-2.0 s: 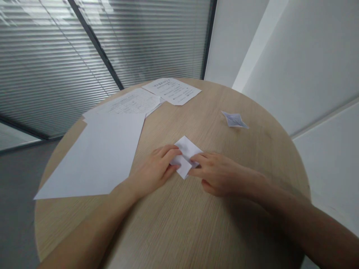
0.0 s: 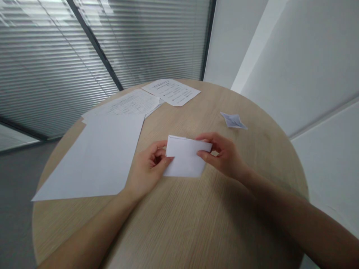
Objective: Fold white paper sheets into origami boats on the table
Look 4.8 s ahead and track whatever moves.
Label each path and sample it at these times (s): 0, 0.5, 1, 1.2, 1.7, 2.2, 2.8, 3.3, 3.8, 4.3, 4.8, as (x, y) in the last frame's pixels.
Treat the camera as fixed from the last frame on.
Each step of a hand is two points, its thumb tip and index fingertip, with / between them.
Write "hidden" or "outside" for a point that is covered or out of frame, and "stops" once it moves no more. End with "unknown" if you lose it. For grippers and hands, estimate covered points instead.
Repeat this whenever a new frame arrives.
folded white origami paper: (186, 156) (187, 167) (189, 168) (189, 168) (187, 166) (188, 168) (189, 161) (184, 158) stops
left hand: (171, 155)/(172, 145) (178, 161)/(171, 164) (179, 164)/(186, 157) (178, 165)/(188, 157) (179, 161)/(178, 155) (179, 163)/(184, 156) (183, 177)/(182, 178) (182, 174)/(183, 165) (181, 173)/(177, 167) (172, 166)/(171, 168) (170, 163)/(172, 167)
right hand: (198, 154)/(195, 143) (188, 161)/(189, 157) (193, 152)/(192, 156) (193, 151)/(193, 156) (188, 161)/(189, 161) (193, 174)/(198, 166) (195, 151)/(189, 143) (189, 163)/(186, 150) (201, 168)/(192, 168) (198, 169)/(192, 164) (197, 160)/(194, 162)

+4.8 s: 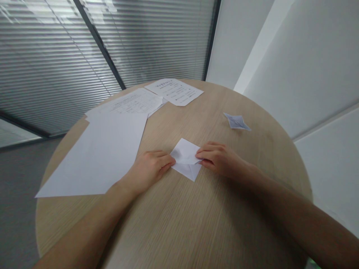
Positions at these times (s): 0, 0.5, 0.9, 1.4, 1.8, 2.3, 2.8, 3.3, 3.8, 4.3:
folded white origami paper: (187, 159) (187, 158) (187, 157) (187, 157) (186, 158) (187, 161) (187, 162) (188, 161) (187, 160) (188, 167)
left hand: (172, 162)/(174, 167) (171, 160)/(172, 162) (172, 157)/(170, 161) (170, 155)/(165, 159) (170, 156)/(164, 162) (176, 167)/(176, 167) (175, 166)/(168, 170) (173, 158)/(167, 165) (172, 156)/(165, 164) (175, 166)/(167, 171)
right hand: (199, 161)/(197, 162) (201, 156)/(201, 159) (203, 154)/(203, 157) (205, 150)/(207, 154) (201, 150)/(205, 154) (197, 171)/(191, 164) (200, 168)/(197, 168) (203, 155)/(206, 160) (204, 153)/(207, 157) (194, 171)/(191, 170)

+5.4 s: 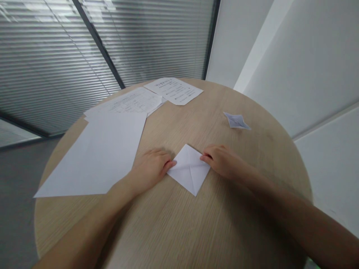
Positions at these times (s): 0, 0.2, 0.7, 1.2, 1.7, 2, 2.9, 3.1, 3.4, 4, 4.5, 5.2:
folded white origami paper: (190, 169) (190, 170) (191, 169) (191, 168) (194, 167) (193, 169) (189, 166) (189, 167) (190, 166) (190, 169) (185, 176) (190, 167)
left hand: (175, 162)/(167, 169) (175, 163)/(168, 169) (191, 175)/(196, 157) (195, 177)/(194, 153) (195, 169)/(195, 152) (189, 163)/(194, 154) (186, 158)/(185, 150) (184, 155)/(181, 161) (181, 152)/(177, 162) (180, 154)/(173, 169) (184, 155)/(179, 165) (183, 152)/(173, 159)
right hand: (201, 157)/(206, 164) (202, 158)/(206, 164) (200, 157)/(204, 161) (201, 156)/(203, 159) (208, 153)/(209, 154) (207, 155)/(208, 158) (197, 158)/(199, 161) (195, 157)/(198, 161) (195, 166)/(192, 156) (194, 165)/(202, 168) (191, 171)/(198, 171) (189, 163)/(191, 160)

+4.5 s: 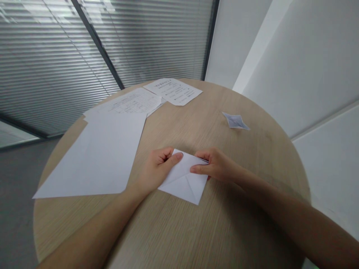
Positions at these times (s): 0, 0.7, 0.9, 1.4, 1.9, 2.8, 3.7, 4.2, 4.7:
folded white origami paper: (185, 176) (189, 166) (188, 163) (189, 164) (184, 153) (188, 138) (189, 151) (188, 156) (188, 151)
left hand: (183, 155)/(179, 165) (182, 152)/(173, 159) (178, 150)/(171, 158) (181, 152)/(173, 160) (169, 145)/(166, 152) (175, 148)/(172, 153) (173, 154)/(169, 134) (181, 166)/(179, 167) (173, 158)/(175, 162)
right hand: (190, 171)/(198, 171) (189, 163)/(190, 160) (186, 165)/(187, 160) (187, 165)/(188, 161) (190, 156)/(190, 153) (190, 156)/(192, 156) (202, 151)/(198, 153) (201, 164)/(199, 165) unknown

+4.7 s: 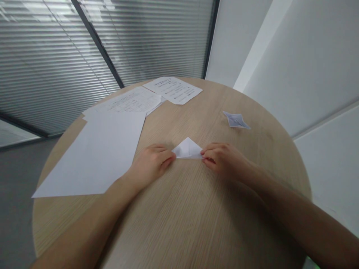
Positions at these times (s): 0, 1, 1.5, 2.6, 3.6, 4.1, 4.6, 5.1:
folded white origami paper: (188, 150) (185, 154) (186, 164) (186, 154) (186, 155) (189, 155) stops
left hand: (172, 158)/(174, 162) (174, 164)/(172, 168) (173, 168)/(173, 171) (169, 160)/(163, 166) (169, 160)/(163, 164) (191, 171)/(193, 152) (186, 171)/(195, 161) (188, 187)/(196, 164)

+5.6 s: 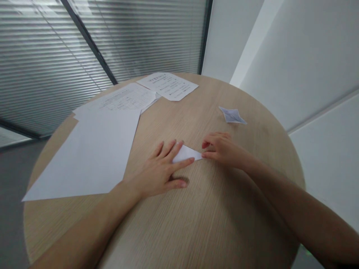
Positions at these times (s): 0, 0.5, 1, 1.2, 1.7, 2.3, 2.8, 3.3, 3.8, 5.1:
folded white origami paper: (185, 155) (182, 150) (177, 144) (180, 148) (186, 149) (184, 145) (171, 148) (178, 149) (181, 154) (183, 148)
left hand: (188, 185)/(194, 161) (178, 157)/(174, 133) (174, 152)/(166, 129) (176, 151)/(174, 146) (175, 147)/(173, 163) (173, 148)/(170, 164) (176, 156)/(173, 146) (172, 158)/(178, 156) (174, 163)/(182, 160) (164, 151)/(164, 152)
right hand: (201, 155)/(204, 151) (197, 156)/(196, 154) (195, 150)/(194, 148) (193, 148)/(194, 136) (187, 147)/(191, 156) (185, 152)/(194, 163) (189, 153)/(193, 159) (193, 154)/(188, 155) (190, 162)/(185, 161) (203, 143)/(196, 143)

